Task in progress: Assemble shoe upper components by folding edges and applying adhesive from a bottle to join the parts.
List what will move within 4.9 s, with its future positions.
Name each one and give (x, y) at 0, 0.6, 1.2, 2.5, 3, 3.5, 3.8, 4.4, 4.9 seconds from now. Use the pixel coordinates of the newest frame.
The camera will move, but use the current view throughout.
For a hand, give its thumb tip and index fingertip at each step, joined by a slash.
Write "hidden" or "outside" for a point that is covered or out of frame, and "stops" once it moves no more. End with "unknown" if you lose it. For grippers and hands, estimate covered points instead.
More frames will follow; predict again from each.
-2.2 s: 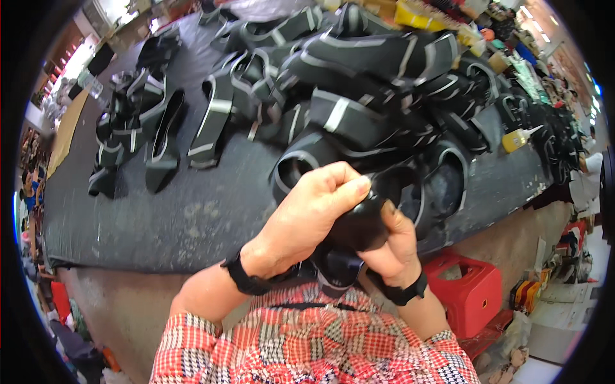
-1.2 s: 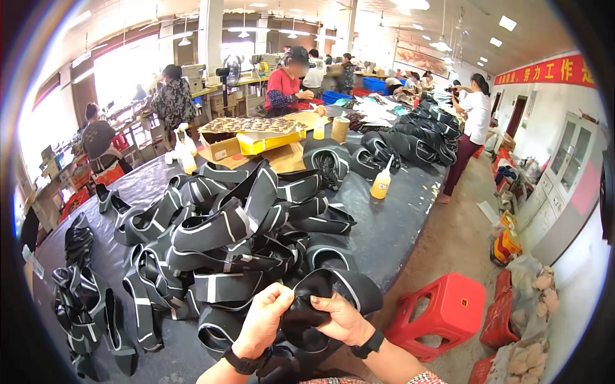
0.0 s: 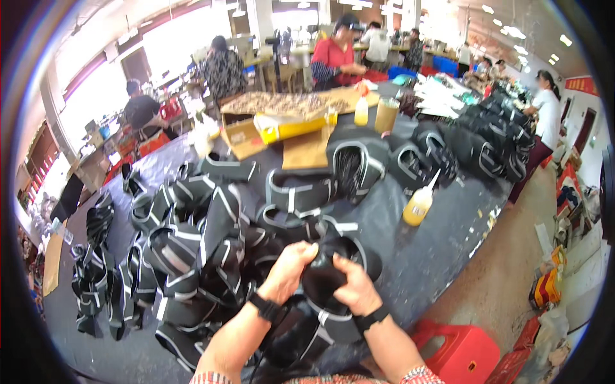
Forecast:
black shoe upper with grey tape: (332, 274) (329, 292) (315, 325) (295, 318) (297, 326) (292, 331) (288, 331) (279, 342) (277, 347)
left hand: (316, 247)/(321, 251) (307, 278)/(306, 284) (288, 315)/(287, 322) (267, 314)/(280, 323) (283, 331)/(289, 339) (253, 329)/(286, 340) (262, 333)/(281, 343) (266, 339)/(273, 346) (268, 338)/(272, 350)
right hand: (336, 257)/(321, 255) (330, 283)/(317, 277) (323, 321)/(311, 318) (312, 317)/(294, 304) (310, 332)/(291, 319) (309, 333)/(289, 324) (305, 336)/(285, 324) (293, 335)/(299, 318) (287, 346)/(274, 339)

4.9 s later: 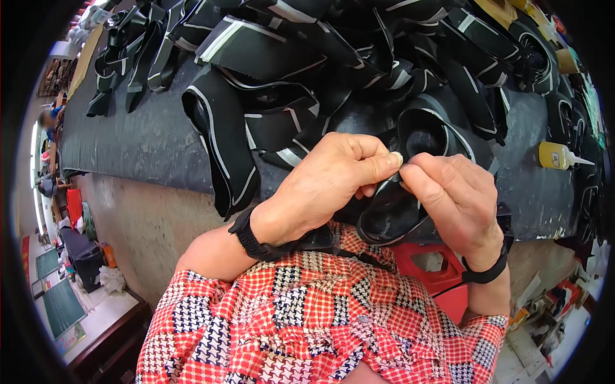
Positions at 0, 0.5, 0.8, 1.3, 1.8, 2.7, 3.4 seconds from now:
black shoe upper with grey tape: (404, 182) (392, 187) (388, 190) (392, 188) (412, 183) (381, 166) (375, 157)
left hand: (399, 159)/(388, 181) (397, 168)/(385, 189) (397, 167)/(384, 190) (398, 169)/(385, 191) (389, 173)/(377, 188) (361, 190)/(364, 158) (354, 163)/(353, 168)
right hand: (417, 188)/(415, 168) (411, 194)/(405, 178) (412, 200)/(406, 183) (411, 199)/(407, 182) (444, 197)/(445, 194) (391, 168)/(389, 179) (390, 161)/(396, 164)

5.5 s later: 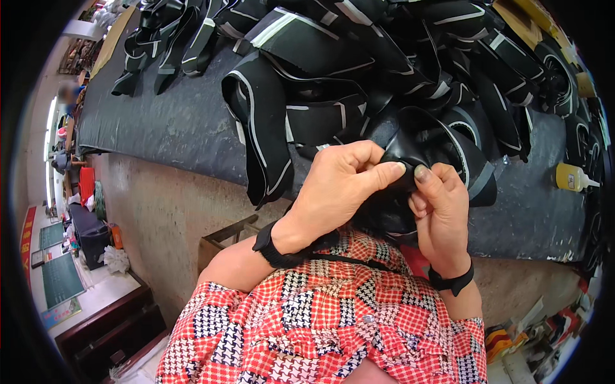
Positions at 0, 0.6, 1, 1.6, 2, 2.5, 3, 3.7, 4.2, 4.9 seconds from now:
black shoe upper with grey tape: (413, 165) (410, 165) (410, 165) (408, 165) (450, 174) (428, 10) (161, 26) stops
black shoe upper with grey tape: (259, 127) (259, 127) (259, 127) (259, 127) (259, 127) (259, 127) (259, 127) (199, 126) (184, 111) (193, 62)
flattened black shoe upper: (175, 52) (175, 52) (175, 52) (175, 52) (175, 52) (175, 52) (175, 52) (182, 61) (162, 73) (162, 73)
left hand: (390, 177)/(389, 173) (377, 172)/(377, 163) (347, 134)/(351, 139) (366, 144)/(371, 149) (431, 251)/(444, 234) (127, 34)/(116, 14) (141, 16)/(128, 8) (185, 62)/(188, 57) (157, 70)/(148, 57) (150, 134)/(156, 105)
right hand: (420, 170)/(432, 173) (425, 164)/(432, 172) (422, 163)/(435, 167) (422, 157)/(436, 159) (460, 271)/(494, 234) (208, 39)/(252, 2) (67, 226)/(92, 222) (188, 190)/(195, 148) (196, 131)/(195, 114) (257, 83)/(267, 55)

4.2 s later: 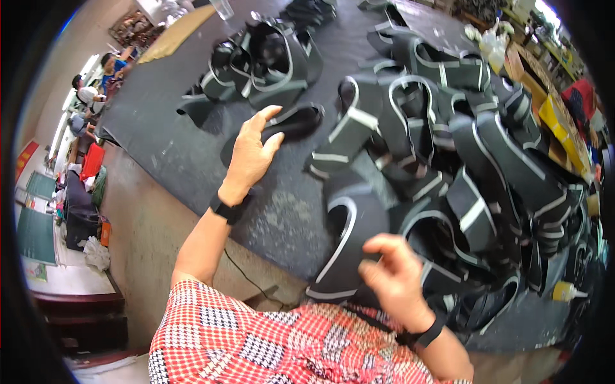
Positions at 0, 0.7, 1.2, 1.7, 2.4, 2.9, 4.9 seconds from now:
black shoe upper with grey tape: (348, 235) (428, 224) (407, 298) (406, 310) (447, 292) (426, 303) (425, 306)
left hand: (282, 136)/(275, 111) (394, 304)/(405, 273) (421, 313)/(425, 297) (421, 310)/(425, 304) (462, 316)/(469, 285) (437, 282)/(444, 269) (429, 293)/(433, 289)
right hand: (366, 267)/(369, 250) (458, 263)/(472, 243) (441, 306)/(439, 298) (437, 306)/(434, 303) (448, 296)/(475, 270) (451, 287)/(452, 280) (444, 292)/(445, 289)

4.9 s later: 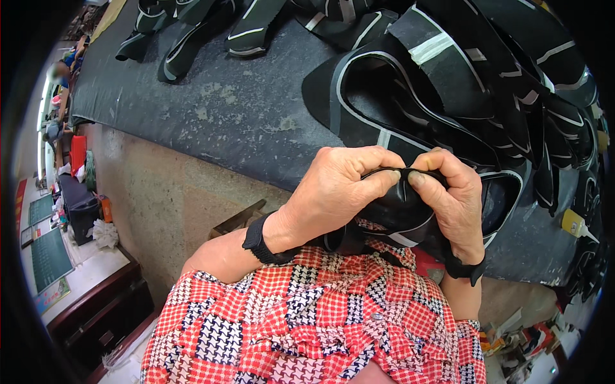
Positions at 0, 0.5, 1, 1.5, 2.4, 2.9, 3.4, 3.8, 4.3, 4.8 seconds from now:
left hand: (390, 178)/(397, 172) (389, 174)/(394, 166) (393, 176)/(398, 167) (396, 185)/(400, 175) (383, 170)/(392, 169) (384, 179)/(382, 161) (387, 179)/(394, 169) (393, 171)/(396, 167) (398, 168)/(397, 163) (396, 162)/(394, 159)
right hand: (414, 178)/(415, 173) (409, 174)/(421, 165) (417, 178)/(428, 170) (414, 182)/(425, 178) (411, 174)/(418, 164) (418, 163)/(427, 159) (414, 170)/(422, 162) (413, 172)/(418, 162) (418, 166)/(425, 156) (416, 167)/(425, 156)

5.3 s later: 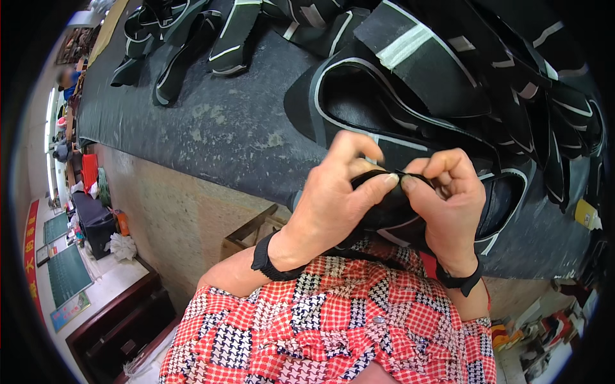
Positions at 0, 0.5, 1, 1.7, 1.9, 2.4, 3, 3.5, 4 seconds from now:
black shoe upper with grey tape: (392, 209) (392, 202) (398, 202) (395, 211) (396, 215) (397, 234) (389, 239) (382, 244) (378, 247)
left hand: (379, 176)/(377, 169) (389, 173)/(393, 160) (396, 176)/(396, 173) (394, 175)/(394, 178) (396, 182)/(399, 179) (397, 199)/(406, 203) (384, 204)/(391, 209) (382, 214)/(392, 204) (377, 220)/(381, 216)
right hand: (406, 181)/(423, 171) (415, 182)/(440, 171) (420, 180)/(438, 164) (412, 172)/(417, 156) (415, 177)/(421, 160) (422, 195)/(426, 175) (410, 221)/(411, 187) (405, 227)/(412, 195) (394, 229)/(399, 208)

